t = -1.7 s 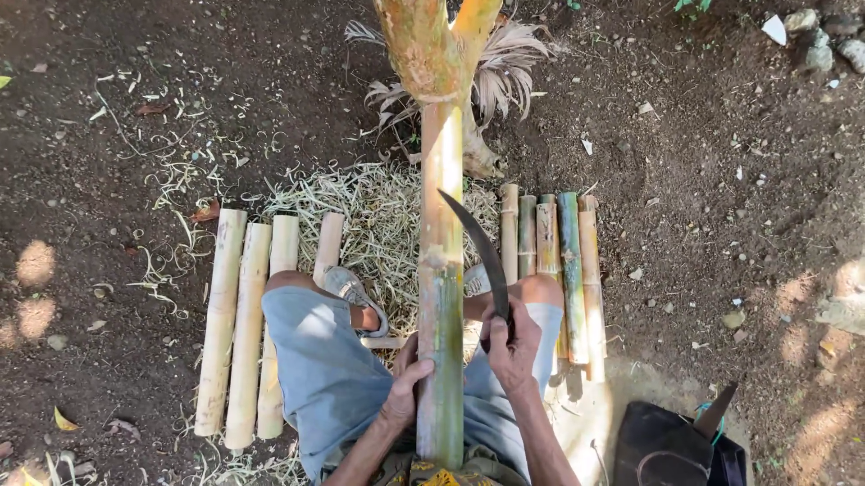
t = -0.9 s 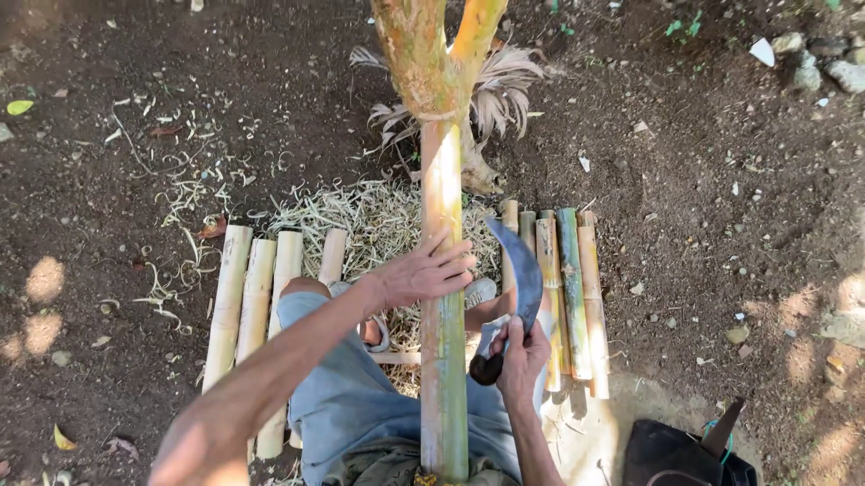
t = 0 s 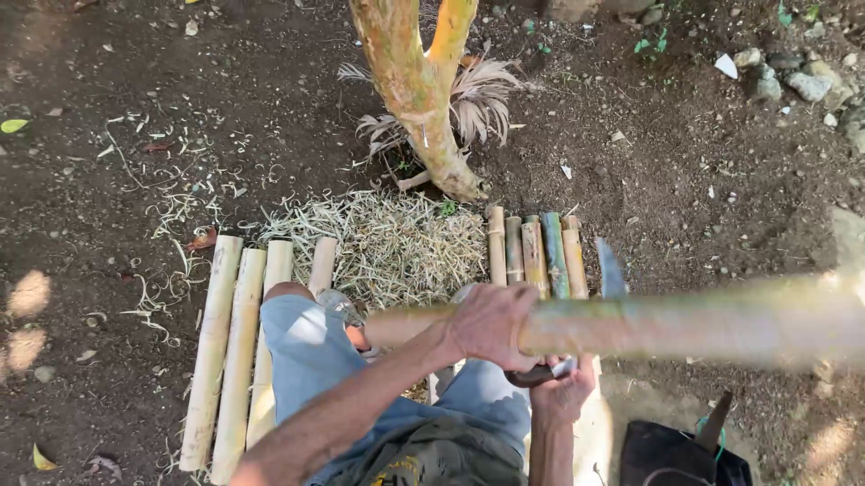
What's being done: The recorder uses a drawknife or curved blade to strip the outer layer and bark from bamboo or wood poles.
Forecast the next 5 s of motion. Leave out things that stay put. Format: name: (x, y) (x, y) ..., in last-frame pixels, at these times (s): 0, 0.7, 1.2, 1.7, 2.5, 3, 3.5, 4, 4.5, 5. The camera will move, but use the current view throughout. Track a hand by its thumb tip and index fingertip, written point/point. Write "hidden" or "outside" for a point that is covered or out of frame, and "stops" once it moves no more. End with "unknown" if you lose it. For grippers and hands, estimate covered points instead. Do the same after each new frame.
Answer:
thick green-yellow bamboo pole: (595, 328) (458, 333) (428, 292) (414, 286) (409, 285) (411, 293) (409, 284) stops
curved sickle knife with dark handle: (612, 290) (537, 301) (492, 284) (493, 294) (416, 272) (417, 295) (412, 330) (422, 345) (423, 318) (418, 288)
left hand: (535, 358)/(526, 305) (475, 319)/(450, 309) (445, 265)/(410, 257) (437, 283)/(411, 275) (442, 329)/(382, 296) (422, 328)/(381, 293) (395, 321)/(371, 314) (396, 312)/(393, 303) (393, 289)/(394, 281) (390, 254)/(389, 245)
right hand: (585, 345)/(574, 339) (508, 355)/(511, 342) (465, 325)/(464, 315) (482, 330)/(477, 317) (451, 290)/(440, 266) (445, 315)/(447, 311) (445, 332)/(457, 336) (453, 331)/(458, 331) (453, 309)/(457, 304) (443, 274)/(448, 275)

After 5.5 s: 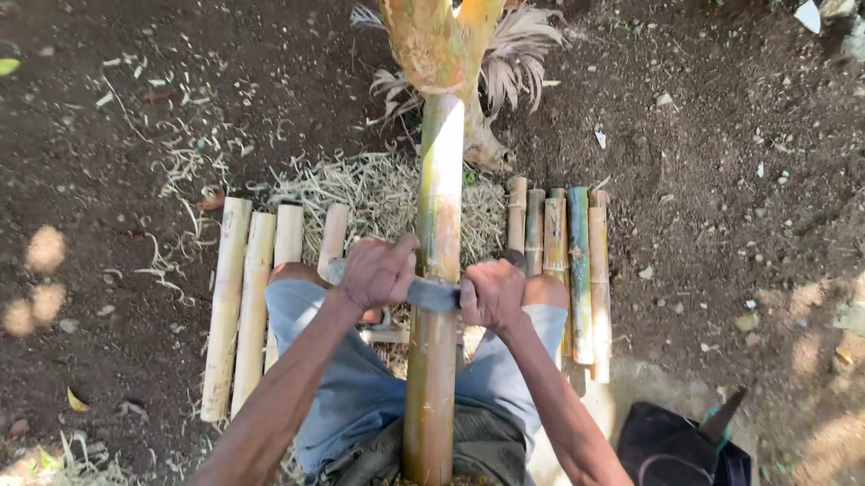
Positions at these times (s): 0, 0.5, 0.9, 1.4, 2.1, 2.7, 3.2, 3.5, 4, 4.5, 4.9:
curved sickle knife with dark handle: (437, 296) (441, 251) (437, 290) (434, 267) (447, 301) (443, 265) (444, 309) (440, 286) (441, 323) (438, 275) (441, 319)
left hand: (410, 259)/(414, 249) (417, 220)/(419, 209) (410, 253)/(409, 245) (408, 225)/(409, 218) (413, 274)/(412, 263) (405, 228)/(399, 233) (406, 270)/(402, 269) (405, 246)/(403, 247) (403, 289)/(398, 289) (397, 242)/(395, 244) (402, 283)/(397, 291)
right hand: (463, 282)/(473, 284) (468, 247)/(475, 255) (468, 285)/(469, 290) (460, 252)/(468, 259) (527, 243)/(515, 239) (512, 203)/(505, 213) (517, 251)/(509, 261) (516, 236)/(510, 248) (517, 256)/(510, 265) (506, 212)/(500, 222) (513, 248)/(503, 248)

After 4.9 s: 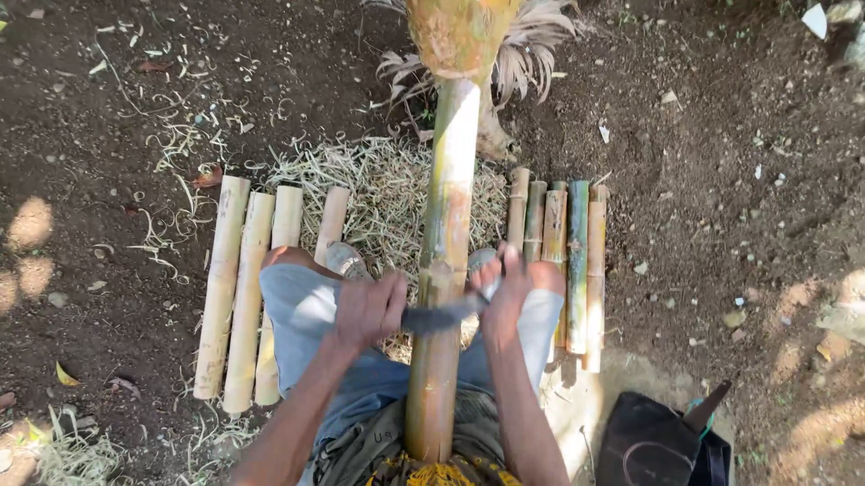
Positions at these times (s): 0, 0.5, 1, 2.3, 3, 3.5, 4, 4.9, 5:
curved sickle knife with dark handle: (439, 317) (442, 282) (442, 301) (447, 274) (441, 324) (446, 282) (448, 250) (437, 314) (437, 335)
left hand: (401, 280)/(396, 289) (405, 246)/(402, 249) (403, 270)/(403, 268) (414, 233)/(409, 237) (402, 291)/(401, 288) (410, 245)/(404, 249) (415, 217)/(409, 224) (414, 275)/(412, 273) (413, 299)/(416, 289)
right hand: (512, 249)/(502, 248) (515, 222)/(508, 229) (514, 243)/(504, 247) (520, 212)/(507, 215) (511, 253)/(501, 253) (517, 228)/(508, 234) (504, 194)/(506, 192) (463, 298)/(461, 295) (465, 315)/(472, 318)

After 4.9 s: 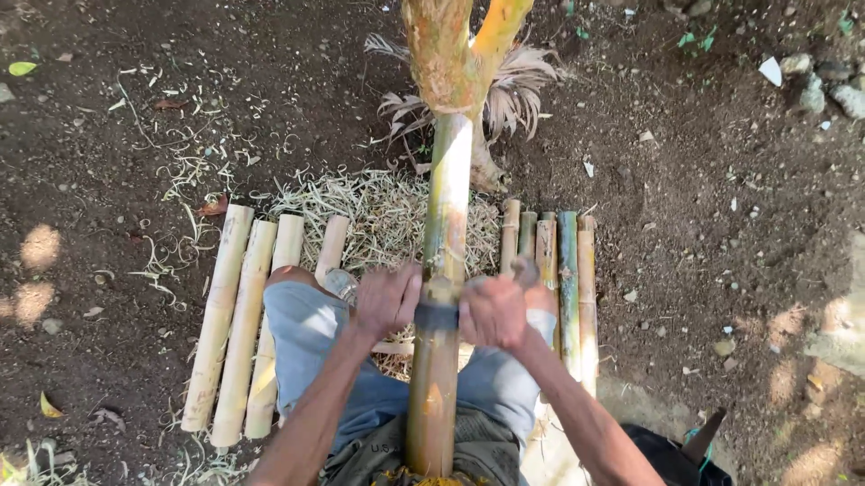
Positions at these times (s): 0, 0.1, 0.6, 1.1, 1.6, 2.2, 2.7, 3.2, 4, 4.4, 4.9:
curved sickle knife with dark handle: (439, 317) (439, 338) (444, 272) (458, 260) (449, 322) (444, 340) (445, 307) (441, 300) (438, 339) (442, 345) (444, 332)
left hand: (417, 279)/(415, 277) (416, 301)/(419, 292) (405, 263)/(394, 225) (451, 358)/(422, 320) (404, 315)/(395, 304) (401, 280)/(400, 294) (400, 245)/(402, 257) (388, 244)/(391, 256) (377, 286)/(377, 294) (383, 287)/(385, 296) (390, 272)/(394, 283)
right hand: (464, 302)/(463, 299) (466, 320)/(472, 322) (465, 263)/(477, 273) (482, 259)/(485, 277) (475, 318)/(482, 331) (469, 334)/(475, 339) (469, 303)/(473, 313) (460, 296)/(470, 302) (466, 329)/(466, 335) (466, 327)/(470, 334) (469, 319)/(475, 329)

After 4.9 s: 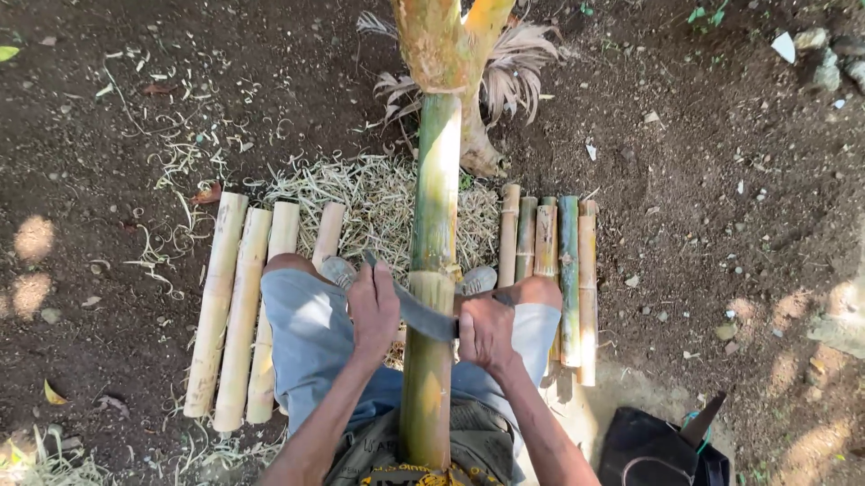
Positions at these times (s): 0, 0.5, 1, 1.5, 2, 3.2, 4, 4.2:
curved sickle knife with dark handle: (437, 324) (431, 321) (436, 337) (436, 337) (432, 344) (435, 307) (436, 315) (437, 346)
left hand: (380, 265)/(385, 276) (378, 259)/(382, 267) (382, 272)/(386, 285) (377, 276)/(384, 288) (367, 290)/(373, 304) (374, 254)/(379, 275) (371, 264)/(378, 276) (371, 301)/(379, 322)
right hand: (462, 310)/(468, 321) (460, 310)/(467, 319) (464, 325)/(471, 335) (463, 321)/(472, 332) (460, 327)/(468, 331) (463, 297)/(468, 304) (463, 305)/(463, 305) (466, 336)/(472, 339)

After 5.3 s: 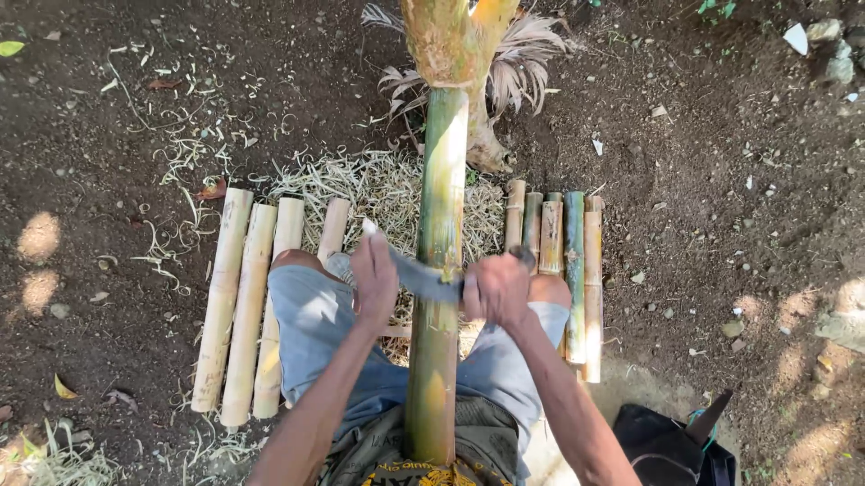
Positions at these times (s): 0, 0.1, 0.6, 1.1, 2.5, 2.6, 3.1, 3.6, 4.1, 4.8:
curved sickle knife with dark handle: (438, 286) (439, 267) (434, 244) (443, 289) (438, 233) (437, 206) (450, 201) (435, 297) (440, 266) (444, 246)
left hand: (378, 237)/(385, 254) (380, 214)/(385, 234) (378, 194)/(386, 214) (387, 232)/(395, 246) (380, 176)/(384, 194) (395, 165)/(397, 157) (410, 131)/(412, 148) (380, 247)/(385, 252) (390, 202)/(394, 217) (396, 187)/(405, 203)
right hand: (468, 278)/(475, 285) (469, 259)/(472, 263) (467, 231)/(478, 247) (473, 278)/(476, 286) (467, 225)/(473, 239) (467, 196)/(476, 212) (475, 197)/(475, 208) (464, 288)/(471, 295) (459, 267)/(473, 272) (471, 240)/(475, 254)

